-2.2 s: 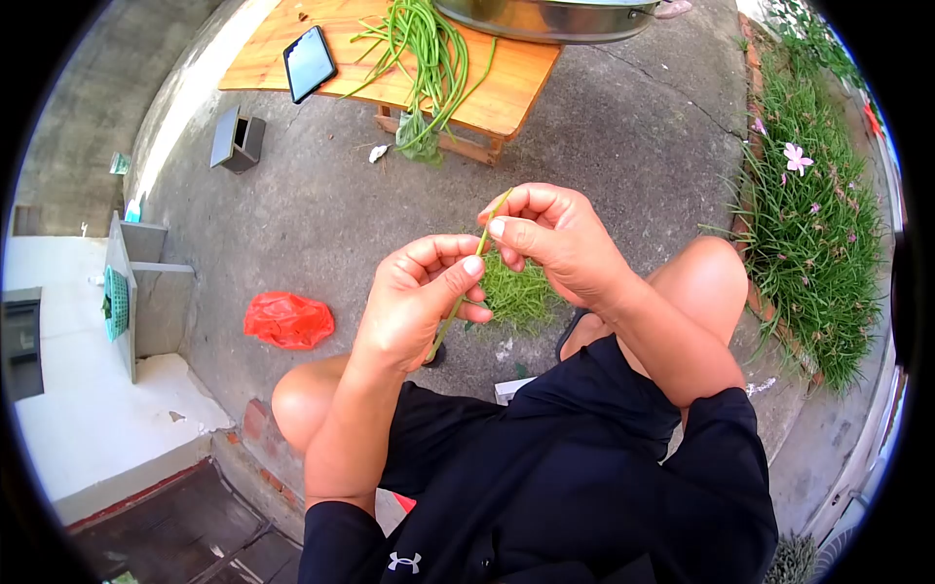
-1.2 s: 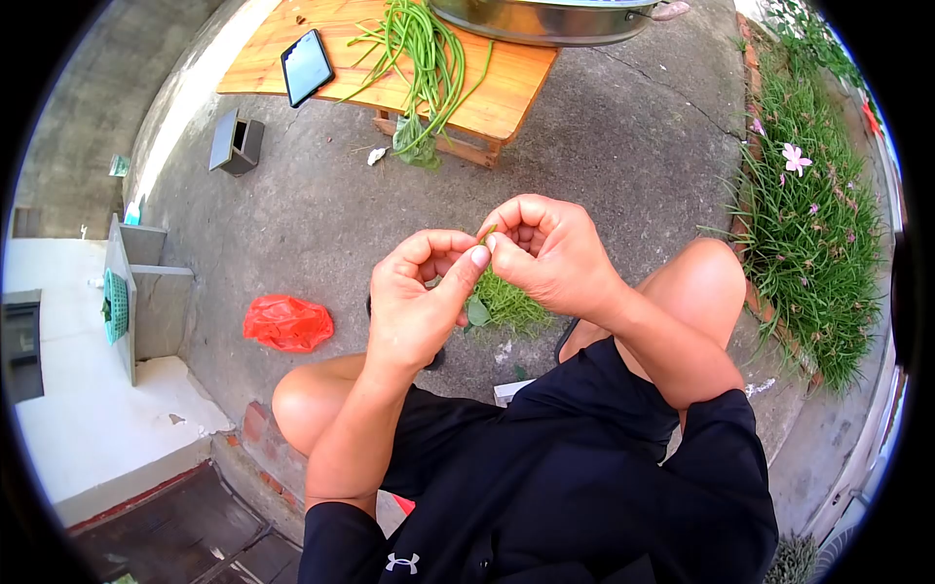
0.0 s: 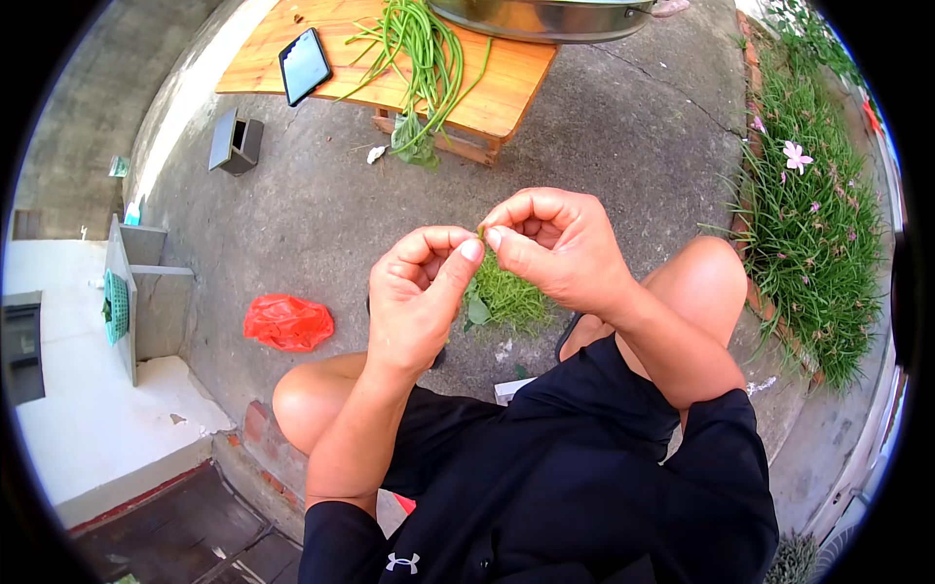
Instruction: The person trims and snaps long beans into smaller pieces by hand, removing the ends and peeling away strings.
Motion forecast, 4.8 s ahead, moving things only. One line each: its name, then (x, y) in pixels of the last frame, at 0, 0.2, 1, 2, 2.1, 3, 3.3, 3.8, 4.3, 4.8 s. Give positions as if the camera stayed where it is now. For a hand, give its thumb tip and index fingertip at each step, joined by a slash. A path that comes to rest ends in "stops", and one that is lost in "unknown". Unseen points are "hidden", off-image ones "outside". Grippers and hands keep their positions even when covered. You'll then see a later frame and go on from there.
thin green bean stalk: (481, 235) (482, 239) (450, 283) (513, 228) (481, 257) (478, 243) (486, 228) (513, 207) (587, 193) (641, 197)
left hand: (474, 246)/(475, 242) (476, 253)/(477, 245) (473, 265)/(473, 265) (475, 254)/(481, 250) (473, 254)/(479, 249) (459, 240)/(467, 242) (453, 237)/(457, 242) (449, 244)/(449, 251) (442, 269)/(438, 273) (445, 287)/(437, 290)
right hand: (492, 239)/(487, 233) (492, 241)/(487, 235) (495, 261)/(495, 255) (484, 258)/(497, 254) (483, 262)/(498, 260) (489, 245)/(487, 238) (516, 209)/(509, 210) (604, 157)/(590, 159) (709, 138)/(693, 127) (704, 151)/(688, 144)

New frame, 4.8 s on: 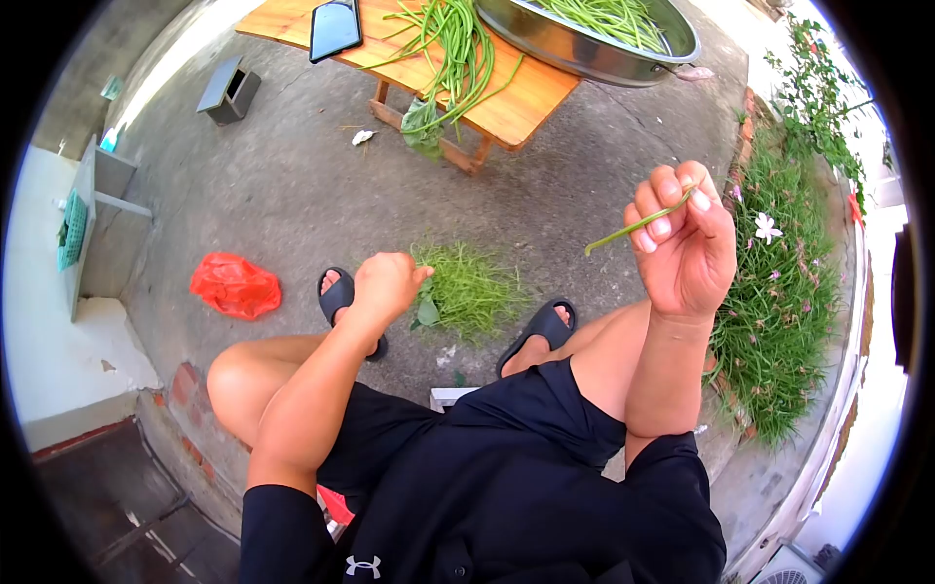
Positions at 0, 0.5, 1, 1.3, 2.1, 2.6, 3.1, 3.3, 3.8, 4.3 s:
thin green bean stalk: (640, 223) (531, 237) (504, 247) (495, 255) (497, 249) (474, 261) (457, 277) (490, 232) (458, 276) (497, 229)
left hand: (410, 278)/(402, 280) (511, 266)/(522, 249) (492, 258)/(492, 248) (489, 261)/(492, 247) (484, 260)/(489, 245) (482, 248)/(485, 235) (480, 240)/(482, 221) (479, 238)/(481, 224) (478, 245)/(480, 229) (484, 246)/(484, 231)
right hand: (702, 198)/(691, 189) (562, 207)/(555, 208) (536, 248)/(527, 231) (522, 257)/(519, 254) (513, 245)/(508, 248) (508, 231)/(502, 228) (503, 237)/(507, 227) (507, 236)/(514, 224) (498, 245)/(503, 235) (509, 234)/(500, 222)

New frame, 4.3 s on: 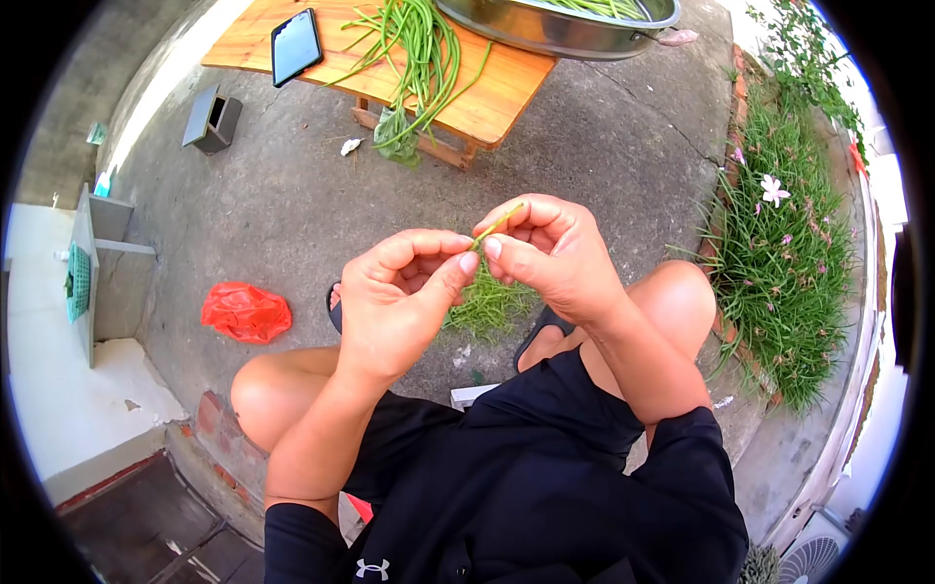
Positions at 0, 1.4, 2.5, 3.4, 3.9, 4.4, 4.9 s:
thin green bean stalk: (479, 241) (481, 242) (491, 249) (476, 302) (489, 292) (418, 243) (330, 229)
left hand: (468, 261)/(467, 244) (474, 258)/(467, 242) (475, 272)/(479, 245) (464, 264)/(469, 244) (453, 239)/(463, 246) (376, 205)/(393, 211) (238, 193)/(254, 188)
right hand: (492, 246)/(482, 232) (491, 242)/(487, 242) (492, 259)/(498, 256) (497, 274)/(492, 267) (493, 284)/(492, 274) (493, 302)/(494, 292) (499, 312)/(500, 303)

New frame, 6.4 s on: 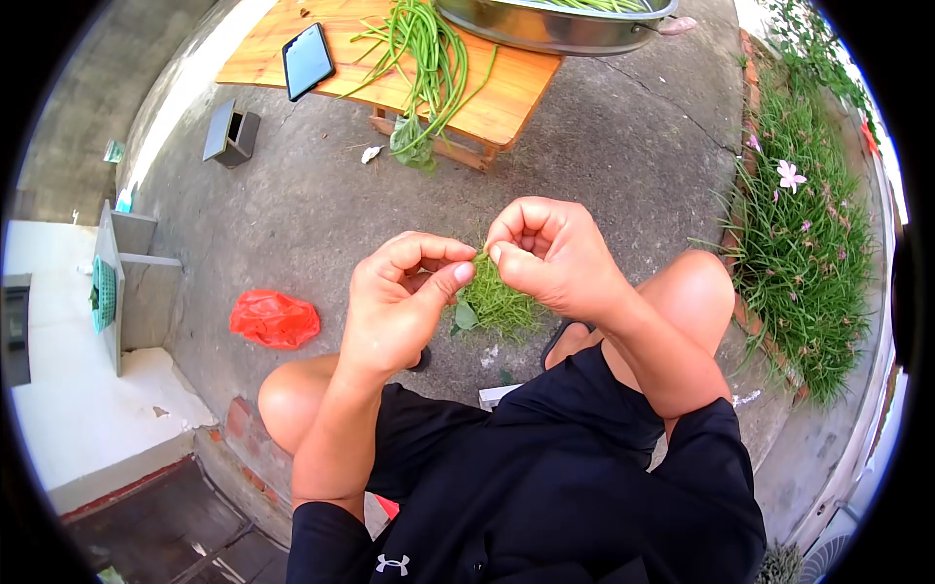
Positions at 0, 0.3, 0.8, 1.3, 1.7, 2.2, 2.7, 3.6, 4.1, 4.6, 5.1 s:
thin green bean stalk: (479, 257) (480, 252) (465, 294) (375, 241) (293, 247) (343, 232) (370, 148) hidden hidden hidden hidden
long green bean stalk: hidden hidden hidden hidden hidden hidden hidden hidden (421, 63) outside (395, 289)
left hand: (467, 272)/(465, 246) (469, 265)/(468, 245) (452, 244)/(463, 243) (325, 205)/(335, 197) (228, 217)/(239, 205) (292, 198)/(301, 184) (401, 216)/(411, 192) (375, 270)/(375, 220) (405, 266)/(394, 236) (287, 189)/(287, 162) (333, 229)/(369, 190)
right hand: (491, 253)/(492, 250) (483, 258)/(484, 259) (480, 287)/(493, 282) (502, 335)/(506, 325) (510, 298)/(513, 294) (394, 289)/(388, 267) (398, 188)/(402, 229) outside (384, 28)/(404, 17) outside (405, 277)/(422, 283)

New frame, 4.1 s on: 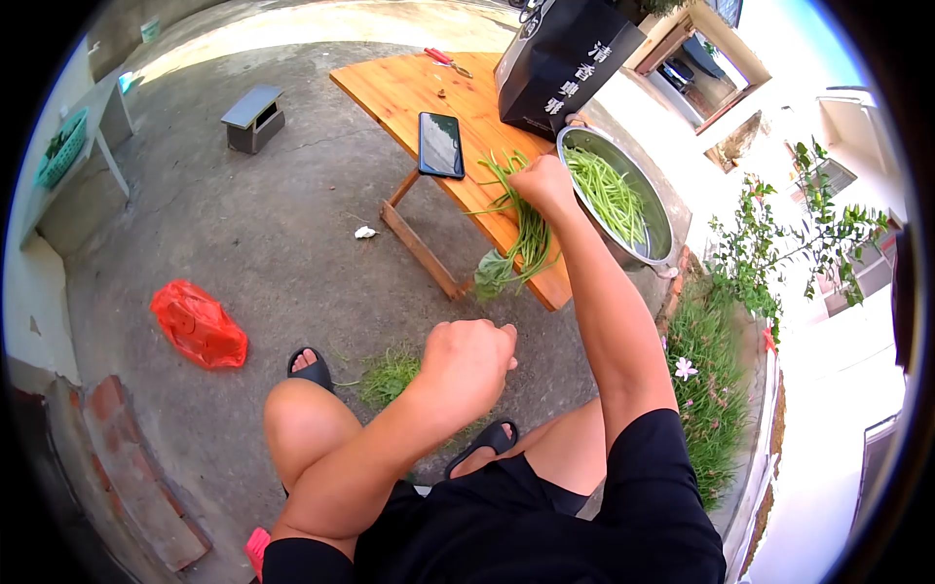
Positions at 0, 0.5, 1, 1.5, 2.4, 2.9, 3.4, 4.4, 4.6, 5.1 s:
long green bean stalk: (520, 219) (598, 163) (558, 376) (591, 352) (578, 380) (567, 378) (564, 367) (492, 338) (479, 323) (436, 239)
left hand: (508, 363)/(503, 340) (508, 281)/(506, 260) (578, 335)/(587, 324) (580, 361)/(579, 348) (570, 385)/(570, 378) (554, 375)/(567, 366) (559, 352)/(561, 338) (467, 258)/(463, 239) (450, 244)/(445, 224) (416, 209)/(402, 190)
right hand: (519, 179)/(529, 179) (619, 145)/(608, 146) (555, 371)/(551, 377) (611, 369)/(604, 354) (586, 382)/(590, 382) (577, 371)/(571, 376) (572, 376)/(566, 374) (557, 448)/(556, 443) (548, 451)/(546, 447) (538, 440)/(540, 432)

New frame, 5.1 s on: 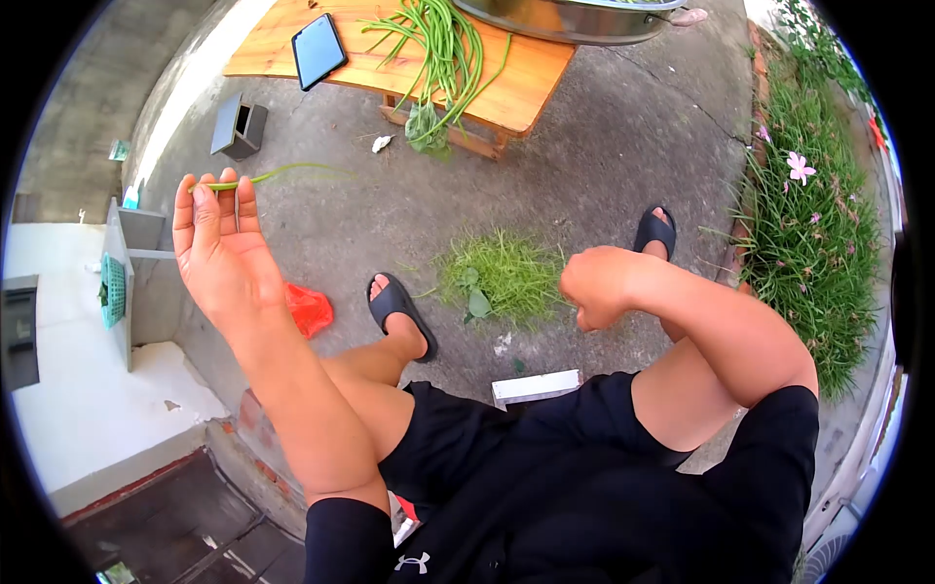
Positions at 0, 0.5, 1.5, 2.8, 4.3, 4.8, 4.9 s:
long green bean stalk: (266, 175) (451, 232) (526, 263) (523, 281) (434, 230) (359, 216) (344, 213)
left hand: (201, 189)/(197, 177) (439, 217)/(437, 187) (507, 271)/(509, 259) (491, 252)/(500, 241) (356, 191)/(370, 183) (247, 196)/(255, 188) (231, 202)/(239, 194)
right hand: (594, 316)/(598, 303) (546, 277)/(559, 276) (546, 268)/(548, 267) (536, 267)/(533, 269) (562, 254)/(554, 254) (553, 302)/(552, 305) (557, 308)/(558, 310)

